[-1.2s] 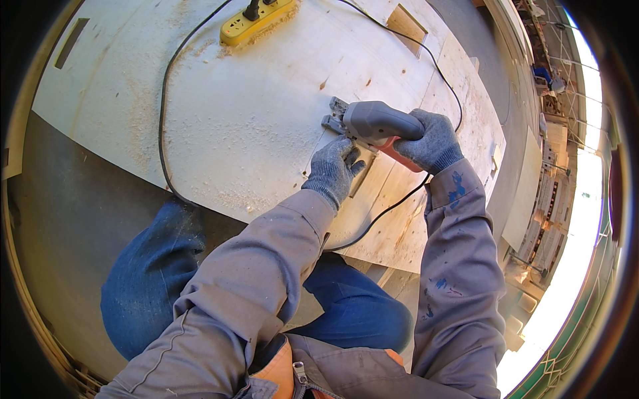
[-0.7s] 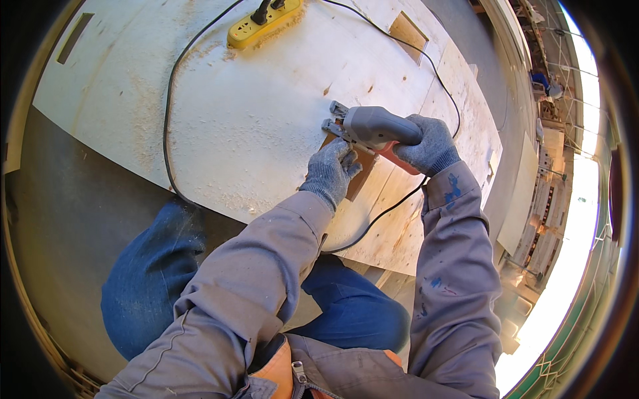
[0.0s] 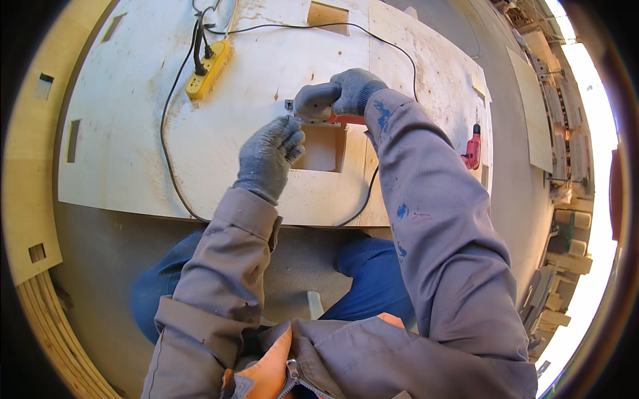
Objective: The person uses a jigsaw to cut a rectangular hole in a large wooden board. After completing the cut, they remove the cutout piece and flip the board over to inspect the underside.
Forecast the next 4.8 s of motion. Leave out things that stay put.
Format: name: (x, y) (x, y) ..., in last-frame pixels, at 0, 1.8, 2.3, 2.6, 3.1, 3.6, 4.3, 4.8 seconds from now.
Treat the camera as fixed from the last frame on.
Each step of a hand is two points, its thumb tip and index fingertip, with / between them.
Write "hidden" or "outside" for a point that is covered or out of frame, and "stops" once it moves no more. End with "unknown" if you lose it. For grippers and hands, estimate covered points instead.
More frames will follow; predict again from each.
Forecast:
red and grey jigsaw: (321, 104) (372, 159) (410, 175) (411, 182) stops
square plywood cutout: (318, 157) (318, 157) (318, 157) (318, 157) (318, 157) (318, 157) (318, 157) (303, 232)
left hand: (280, 122)/(290, 121) (250, 98)/(257, 68) (328, 127)/(324, 94) (343, 141)/(334, 107) (324, 144)/(327, 112) (261, 144)/(262, 109) (254, 153)/(249, 116) (259, 148)/(256, 108)
right hand: (341, 108)/(336, 96) (392, 153)/(395, 148) (440, 174)/(434, 177) (440, 185)/(431, 187) (438, 160)/(442, 162) (302, 145)/(311, 127) (310, 159)/(318, 154) (316, 233)/(328, 233)

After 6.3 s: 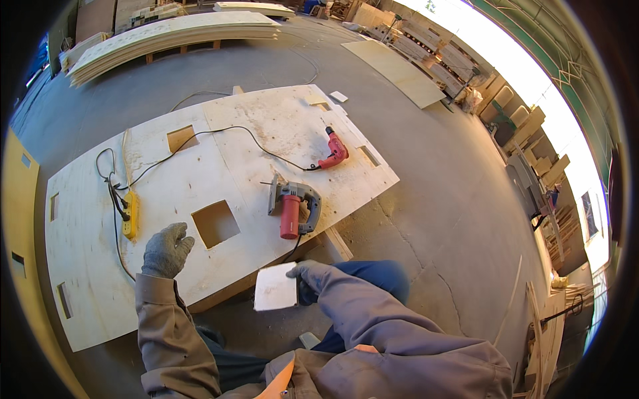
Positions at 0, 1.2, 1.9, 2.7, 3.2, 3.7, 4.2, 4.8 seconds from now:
left hand: (190, 241)/(182, 228) (191, 248)/(187, 241) (176, 268)/(175, 270) (222, 304)/(212, 290) (214, 301)/(208, 289) (157, 299)/(154, 295) (174, 305)/(172, 313) (176, 309)/(180, 313)
right hand: (288, 271)/(288, 273) (400, 203)/(398, 202) (368, 365)/(367, 368) (371, 322)/(372, 323) (381, 318)/(381, 318) (393, 246)/(394, 244) (326, 214)/(332, 218) (301, 216)/(302, 222)

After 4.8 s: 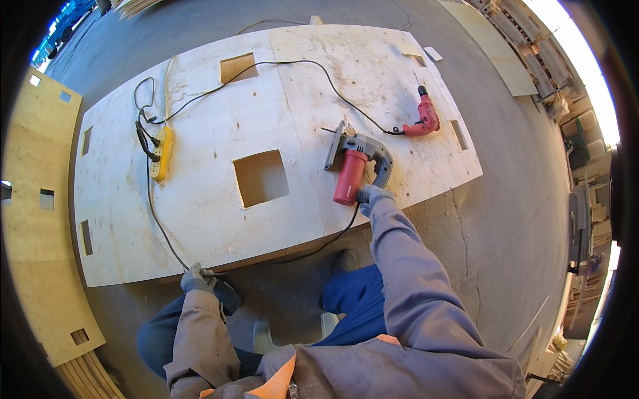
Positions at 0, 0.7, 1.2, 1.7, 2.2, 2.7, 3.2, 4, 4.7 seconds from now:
red and grey jigsaw: (356, 164) (327, 83) stops
large pale plywood board with holes: (258, 125) (258, 125) (258, 125) (258, 125) (258, 125) (258, 125) (268, 123) (273, 132) (270, 123)
long wooden support beam: (400, 236) (400, 236) (400, 236) (400, 236) (400, 236) (392, 221) (389, 219) (391, 231) (397, 233)
left hand: (196, 262)/(200, 267) (162, 171)/(169, 176) (119, 223)/(128, 220) (163, 241)/(175, 238) (261, 220)/(263, 215) (284, 241)/(284, 246) (286, 232)/(293, 232) (311, 234)/(321, 237) (245, 264)/(241, 260)
right hand: (366, 184)/(364, 191) (410, 174)/(411, 167) (409, 227)/(405, 213) (419, 230)/(415, 225) (424, 220)/(433, 211) (383, 232)/(405, 219) (381, 230)/(393, 223) (384, 234)/(397, 230) (399, 298)/(409, 289)

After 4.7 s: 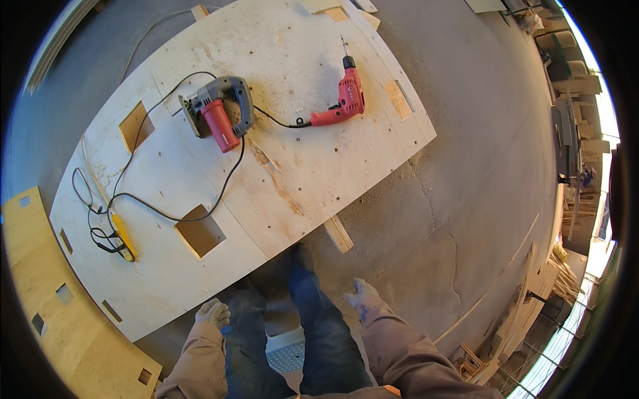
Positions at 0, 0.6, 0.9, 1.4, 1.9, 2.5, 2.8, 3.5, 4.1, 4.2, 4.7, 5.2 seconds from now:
small rectangular plywood cutout: hidden hidden hidden hidden hidden (393, 99) (393, 99) (393, 99) (393, 99) (393, 99) (372, 115) (348, 134)
left hand: (220, 305)/(217, 301) (231, 364)/(226, 354) (232, 351)/(228, 352) (222, 343)/(218, 346) (218, 342)/(215, 346) (381, 296)/(371, 286) (388, 267)/(388, 267) (428, 150)/(412, 150) (418, 110)/(400, 107) (404, 107)/(385, 105) (388, 126)/(366, 118) (354, 136)/(347, 139)
right hand: (345, 295)/(358, 280) (390, 333)/(396, 319) (428, 341)/(429, 328) (411, 379)/(416, 368) (431, 370)/(434, 359) (491, 281)/(488, 275) (509, 265)/(505, 263) (541, 162)/(535, 160) (529, 118)/(525, 117) (532, 125)/(529, 126) (522, 141)/(519, 142) (518, 146)/(515, 147)

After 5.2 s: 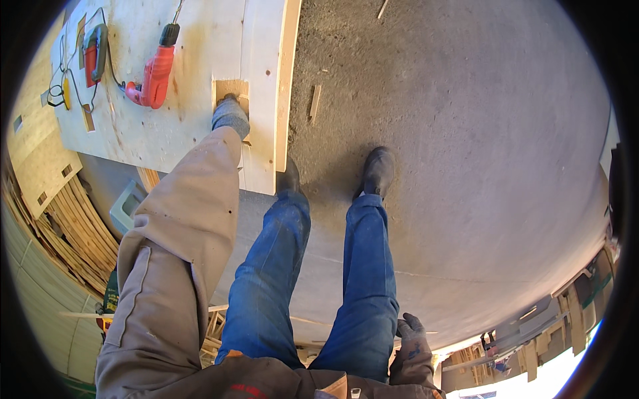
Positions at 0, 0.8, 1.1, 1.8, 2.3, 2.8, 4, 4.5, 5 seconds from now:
small rectangular plywood cutout: (232, 98) outside stops
left hand: (234, 104)/(230, 102) (217, 112)/(224, 113) (222, 169)/(221, 165) (263, 189)/(258, 183) outside/(197, 11) outside (306, 12)/(303, 22) (415, 21)/(414, 27) outside
right hand: (400, 321)/(404, 314) (410, 310)/(417, 300) (441, 306)/(447, 293) (534, 321)/(535, 302) (591, 309)/(591, 289) unknown

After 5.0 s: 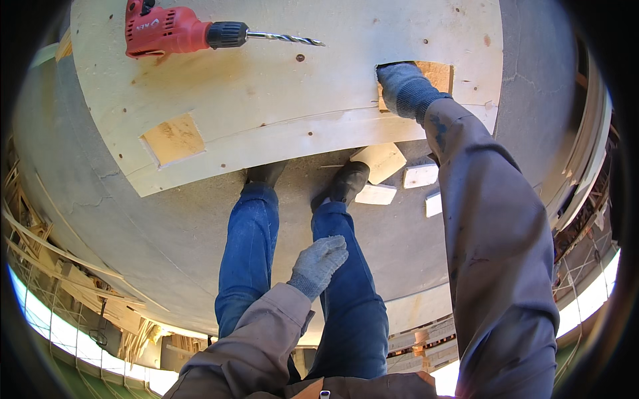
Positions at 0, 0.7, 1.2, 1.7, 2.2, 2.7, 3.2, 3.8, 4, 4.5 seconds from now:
large pale plywood board with holes: (270, 30) (270, 30) (270, 30) (270, 30) (270, 30) (270, 30) (270, 30) outside stops
long wooden support beam: (65, 46) (65, 46) (65, 46) (65, 46) (65, 46) (65, 46) hidden outside outside (506, 64)
left hand: (339, 249)/(341, 237) (284, 216)/(290, 204) (249, 177)/(262, 161) (245, 206)/(255, 197) (305, 246)/(316, 234) (325, 204)/(330, 190) (318, 157)/(322, 144) (314, 161)/(322, 148) (315, 159)/(324, 146) (311, 157)/(315, 145)
right hand: (399, 88)/(385, 80) (410, 101)/(405, 84) (384, 95)/(388, 75) (415, 236)/(422, 213) (491, 246)/(499, 222) (549, 217)/(561, 177) unknown

